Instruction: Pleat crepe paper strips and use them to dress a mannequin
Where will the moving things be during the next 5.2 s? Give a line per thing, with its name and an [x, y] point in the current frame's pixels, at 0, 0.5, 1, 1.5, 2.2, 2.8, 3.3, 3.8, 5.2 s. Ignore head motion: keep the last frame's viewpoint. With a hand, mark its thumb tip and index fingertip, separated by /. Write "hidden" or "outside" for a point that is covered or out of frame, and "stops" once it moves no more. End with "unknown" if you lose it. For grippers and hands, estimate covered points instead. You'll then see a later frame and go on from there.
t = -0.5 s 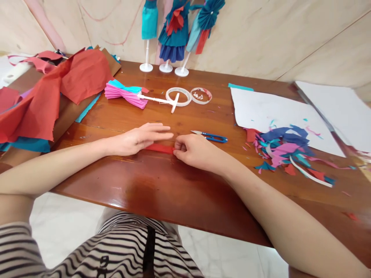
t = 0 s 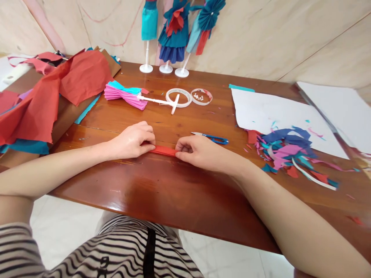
left hand: [153, 145]/[151, 149] [154, 144]/[151, 149] [151, 146]/[145, 152] [145, 152]/[148, 156] [146, 149]/[147, 155] [147, 178]/[161, 147] [148, 177]/[162, 147] [152, 142]/[160, 131] [147, 161]/[152, 143]
right hand: [178, 153]/[180, 158] [171, 150]/[169, 153] [171, 150]/[171, 156] [173, 155]/[171, 158] [175, 159]/[164, 157] [176, 159]/[165, 157] [180, 158]/[171, 160] [174, 144]/[170, 148] [165, 163]/[165, 150]

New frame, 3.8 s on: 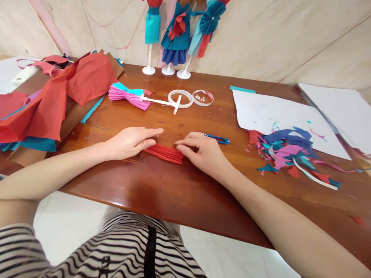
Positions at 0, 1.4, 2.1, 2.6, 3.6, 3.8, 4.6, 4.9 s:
red pleated crepe paper strip: [164, 154] [162, 155] [163, 138] [167, 138] [169, 139] [168, 140] [174, 115] [164, 126]
left hand: [155, 141]/[163, 132] [150, 161]/[155, 143] [144, 145]/[152, 125] [154, 129]/[158, 122] [164, 123]/[164, 124] [159, 132]/[165, 122] [160, 98]/[163, 107] [147, 133]/[148, 137]
right hand: [177, 144]/[172, 148] [168, 162]/[167, 149] [180, 134]/[172, 130] [181, 128]/[174, 124] [180, 129]/[177, 133] [177, 132]/[174, 132] [192, 110]/[184, 118] [171, 139]/[168, 143]

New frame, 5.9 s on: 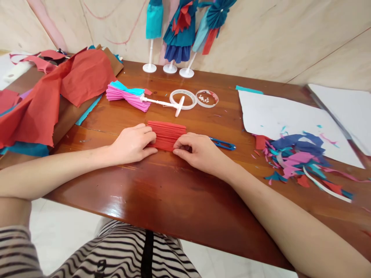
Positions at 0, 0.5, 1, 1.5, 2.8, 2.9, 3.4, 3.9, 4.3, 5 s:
left hand: [154, 147]/[148, 145] [148, 141]/[145, 146] [147, 144]/[145, 147] [147, 143]/[143, 147] [145, 143]/[147, 144] [144, 143]/[147, 144] [143, 142]/[147, 146] [148, 142]/[145, 146] [147, 144]/[146, 148] [148, 145]/[145, 149]
right hand: [174, 148]/[176, 154] [178, 152]/[184, 156] [180, 151]/[185, 159] [178, 148]/[183, 154] [183, 148]/[182, 153] [183, 149]/[180, 153] [179, 154]/[181, 159] [177, 152]/[178, 155] [175, 153]/[176, 158] [178, 155]/[178, 161]

